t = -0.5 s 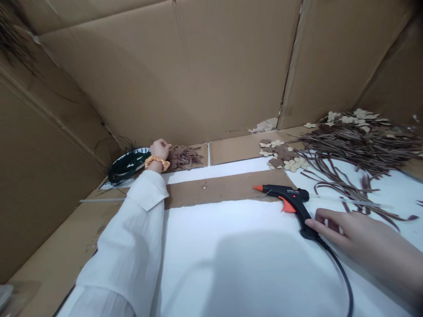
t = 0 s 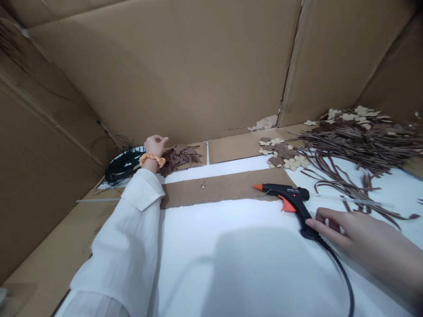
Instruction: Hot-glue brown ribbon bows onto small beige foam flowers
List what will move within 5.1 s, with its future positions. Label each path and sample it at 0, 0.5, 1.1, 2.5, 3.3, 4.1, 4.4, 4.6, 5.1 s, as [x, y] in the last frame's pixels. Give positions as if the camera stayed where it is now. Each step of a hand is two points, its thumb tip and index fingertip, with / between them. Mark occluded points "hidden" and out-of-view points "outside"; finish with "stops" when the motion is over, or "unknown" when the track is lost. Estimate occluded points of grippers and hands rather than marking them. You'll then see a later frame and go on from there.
black and orange hot glue gun: [291, 196] [282, 192] [280, 188] [283, 183] [318, 180] [322, 204] stops
beige foam flower: hidden hidden hidden [245, 146] [253, 181] [256, 188] [257, 189] stops
left hand: [167, 138]/[164, 138] [164, 110]/[163, 113] [246, 137]/[241, 147] [251, 150]/[249, 156] [247, 179]/[251, 191] [249, 184]/[249, 197] [251, 185]/[252, 196] [252, 185]/[252, 199] [254, 186]/[251, 201]

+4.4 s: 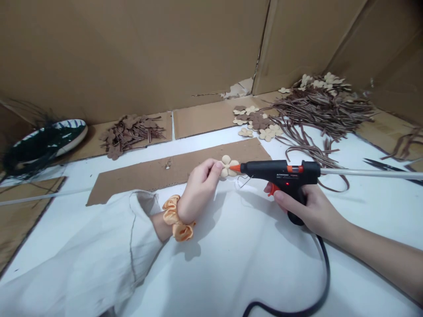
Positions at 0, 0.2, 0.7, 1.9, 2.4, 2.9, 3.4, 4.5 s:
right hand: [270, 191]/[266, 197] [270, 190]/[268, 196] [270, 190]/[287, 207] [271, 190]/[279, 198] [272, 190]/[280, 200] [271, 189]/[283, 202] [271, 189]/[285, 203] [271, 190]/[277, 199]

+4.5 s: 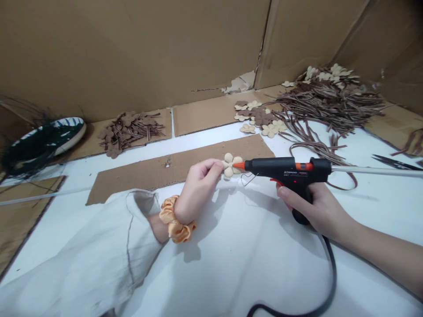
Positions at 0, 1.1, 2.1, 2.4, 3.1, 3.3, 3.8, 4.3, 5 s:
black and orange hot glue gun: [295, 174] [291, 175] [290, 176] [289, 177] [296, 160] [292, 159] [289, 167] [290, 171] [291, 172]
beige foam flower: [231, 165] [230, 163] [230, 163] [230, 163] [223, 160] [218, 159] stops
left hand: [223, 163]/[220, 181] [221, 162]/[220, 180] [221, 162]/[219, 180] [220, 163]/[219, 180] [216, 158]/[220, 162] [211, 158]/[215, 161] [214, 167]/[213, 155] stops
right hand: [274, 188]/[281, 198] [273, 190]/[268, 190] [271, 191]/[265, 190] [270, 191]/[264, 188] [279, 171]/[281, 176] [275, 167]/[278, 174] [275, 173]/[309, 188] [282, 169]/[306, 187] [312, 143]/[306, 145]

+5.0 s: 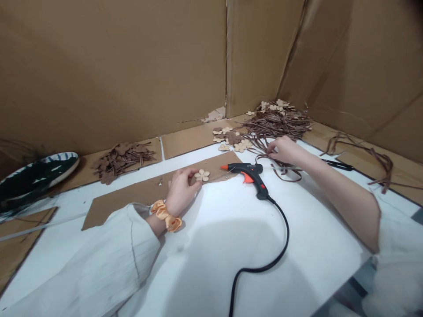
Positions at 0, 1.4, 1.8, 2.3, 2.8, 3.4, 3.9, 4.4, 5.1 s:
brown ribbon strip: [263, 156] [246, 208] [240, 212] [237, 214] [230, 207] [228, 204] [234, 209] [232, 207] [230, 203]
left hand: [199, 181]/[199, 173] [231, 203]/[233, 195] [233, 203]/[236, 211] [235, 198]/[236, 211] [229, 190]/[228, 201] [226, 186]/[223, 195] [229, 194]/[227, 206] [228, 194]/[227, 208] [226, 193]/[227, 204]
right hand: [271, 154]/[269, 156] [237, 207]/[235, 191] [233, 206]/[234, 193] [229, 213]/[231, 201] [227, 216]/[229, 220] [228, 218]/[227, 226] [226, 202]/[229, 208] [227, 199]/[231, 210] [229, 203]/[234, 210]

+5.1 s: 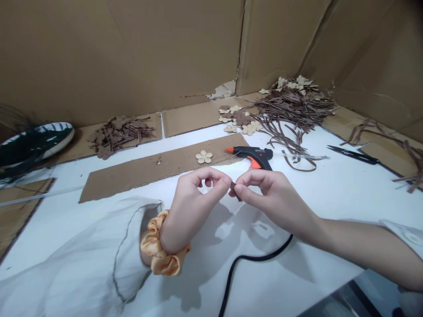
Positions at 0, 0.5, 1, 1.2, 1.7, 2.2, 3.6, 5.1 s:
beige foam flower: [204, 157] [204, 157] [204, 157] [204, 157] [204, 157] [204, 157] [210, 161] [231, 177]
left hand: [230, 177]/[230, 189] [228, 179]/[225, 193] [227, 181]/[224, 194] [228, 181]/[227, 195] [228, 181]/[228, 196] [186, 151]/[194, 142] [208, 161]/[209, 160] [229, 172]/[228, 187]
right hand: [233, 188]/[238, 197] [233, 188]/[236, 196] [229, 189]/[233, 195] [230, 190]/[235, 195] [230, 189]/[234, 194] [234, 182]/[239, 190] [236, 185]/[238, 190] [239, 181]/[241, 187]

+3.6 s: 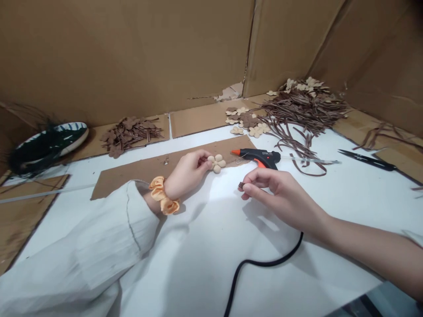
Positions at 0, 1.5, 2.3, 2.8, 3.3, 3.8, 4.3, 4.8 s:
beige foam flower: [217, 163] [239, 180] [239, 184] [240, 185] stops
left hand: [214, 162]/[215, 161] [236, 175]/[234, 190] [236, 176]/[232, 191] [237, 178]/[233, 192] [237, 180]/[236, 193] stops
right hand: [242, 187]/[245, 193] [245, 184]/[248, 190] [245, 186]/[249, 195] [246, 186]/[248, 194] [247, 186]/[247, 193] [247, 186]/[248, 193] [247, 186]/[252, 192] [244, 188]/[245, 175]

